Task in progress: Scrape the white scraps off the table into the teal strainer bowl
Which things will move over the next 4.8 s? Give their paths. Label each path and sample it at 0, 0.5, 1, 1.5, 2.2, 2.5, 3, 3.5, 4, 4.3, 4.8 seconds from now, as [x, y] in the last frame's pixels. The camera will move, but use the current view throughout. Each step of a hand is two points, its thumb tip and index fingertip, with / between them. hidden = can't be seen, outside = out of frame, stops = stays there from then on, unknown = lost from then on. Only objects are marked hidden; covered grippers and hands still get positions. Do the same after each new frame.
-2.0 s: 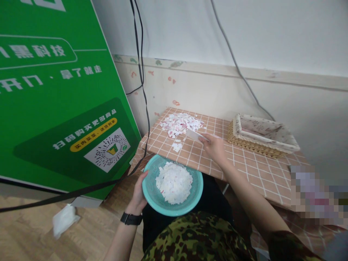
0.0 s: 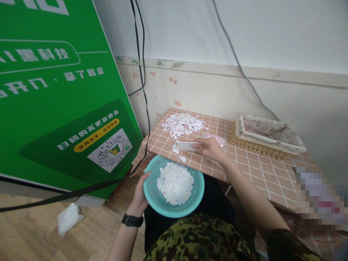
teal strainer bowl: [173, 186] [173, 187] [172, 186] [168, 185] [170, 185] [170, 185] [170, 185] [168, 185] stops
white plastic scraper: [187, 146] [189, 146] [187, 148] [182, 142] [185, 152] [186, 147] [193, 146] [179, 156] [177, 150] [179, 147] [178, 155]
small clump of white scraps: [177, 152] [176, 151] [173, 149] [172, 150] [173, 154] [173, 153] [173, 153] [172, 154] [169, 153] [170, 151] [169, 158]
left hand: [150, 174]/[156, 171] [150, 175]/[156, 171] [148, 175]/[153, 172] [145, 174]/[150, 171] [147, 174]/[153, 172] [147, 174]/[153, 172] [147, 175]/[152, 172] [145, 174]/[150, 172] stops
right hand: [194, 146]/[191, 146] [197, 146]/[195, 147] [197, 150]/[193, 148] [189, 142]/[185, 142] [193, 152]/[189, 152] [193, 147]/[189, 148] [200, 148]/[197, 147] [190, 158]/[184, 156] [184, 154]/[180, 151] [188, 150]/[184, 148] [185, 157]/[180, 155]

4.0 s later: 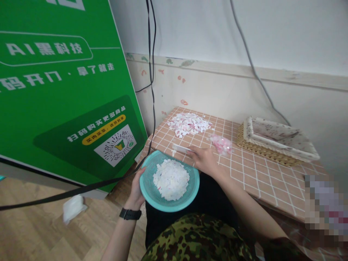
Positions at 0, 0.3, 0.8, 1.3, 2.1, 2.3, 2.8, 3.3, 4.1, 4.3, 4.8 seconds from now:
teal strainer bowl: [169, 182] [170, 181] [170, 182] [170, 182] [175, 188] [178, 192] stops
white plastic scraper: [183, 149] [185, 147] [184, 155] [191, 133] [191, 129] [191, 132] [194, 131] [193, 135] [192, 136] [194, 137] [199, 136]
small clump of white scraps: hidden hidden hidden hidden [182, 138] [181, 139] [182, 138] [181, 142] [185, 147] [185, 148] [187, 151]
left hand: [148, 169]/[151, 167] [148, 169]/[151, 168] [148, 170]/[152, 168] [148, 170]/[153, 167] [155, 176]/[157, 175] [157, 179]/[161, 178] stops
right hand: [190, 154]/[186, 150] [194, 150]/[190, 148] [191, 156]/[185, 154] [198, 137]/[195, 134] [197, 130]/[194, 128] [198, 132]/[194, 131] [199, 130]/[197, 130] [198, 133]/[195, 133] [197, 134]/[196, 135] [198, 135]/[199, 137] [206, 135]/[204, 135]

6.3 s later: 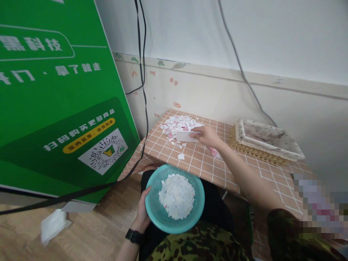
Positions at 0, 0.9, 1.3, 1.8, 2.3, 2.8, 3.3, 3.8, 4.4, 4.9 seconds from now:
white plastic scraper: [187, 136] [188, 136] [195, 137] [201, 144] [192, 145] [193, 144] [195, 144] [195, 146] stops
right hand: [192, 135]/[189, 134] [190, 133]/[189, 133] [196, 132]/[195, 131] [205, 141]/[203, 139] [196, 140]/[195, 140] [199, 141]/[197, 140] [200, 142]/[197, 141] stops

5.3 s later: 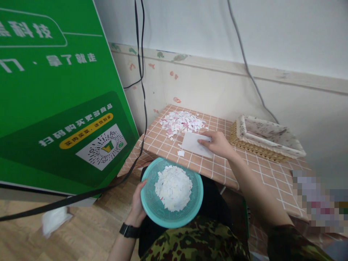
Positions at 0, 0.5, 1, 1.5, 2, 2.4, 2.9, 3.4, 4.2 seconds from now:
white plastic scraper: [197, 144] [188, 139] [188, 144] [185, 139] [185, 135] [186, 134] [186, 131] [188, 135] [193, 148]
right hand: [202, 140]/[199, 139] [194, 136]/[193, 136] [191, 138]/[191, 140] [190, 134]/[189, 133] [187, 129]/[185, 126] [187, 129]/[183, 125] [187, 127]/[184, 124] [191, 133]/[187, 129] [203, 151]/[198, 148]

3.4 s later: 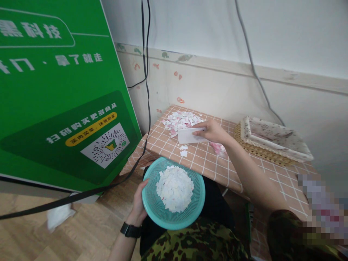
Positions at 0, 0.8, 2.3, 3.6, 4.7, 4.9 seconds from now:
white plastic scraper: [191, 136] [196, 149] [202, 163] [201, 155] [191, 163] [194, 159]
small clump of white scraps: [184, 151] [185, 152] [185, 161] [186, 157] hidden hidden
right hand: [195, 133]/[191, 130] [206, 152]/[201, 149] [213, 168]/[208, 160] [211, 161]/[207, 155] [201, 170]/[195, 164] [204, 165]/[198, 160]

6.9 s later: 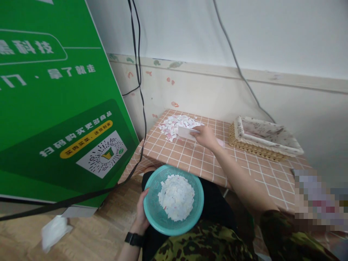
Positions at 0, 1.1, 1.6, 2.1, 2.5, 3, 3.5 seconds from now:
white plastic scraper: [188, 133] [184, 136] [183, 136] [177, 137] [188, 136] [204, 141] [175, 151]
right hand: [193, 133]/[192, 133] [189, 134]/[188, 133] [188, 136]/[186, 134] [183, 137]/[181, 135] [194, 136]/[192, 135] [207, 144]/[204, 142] [181, 154]/[176, 151]

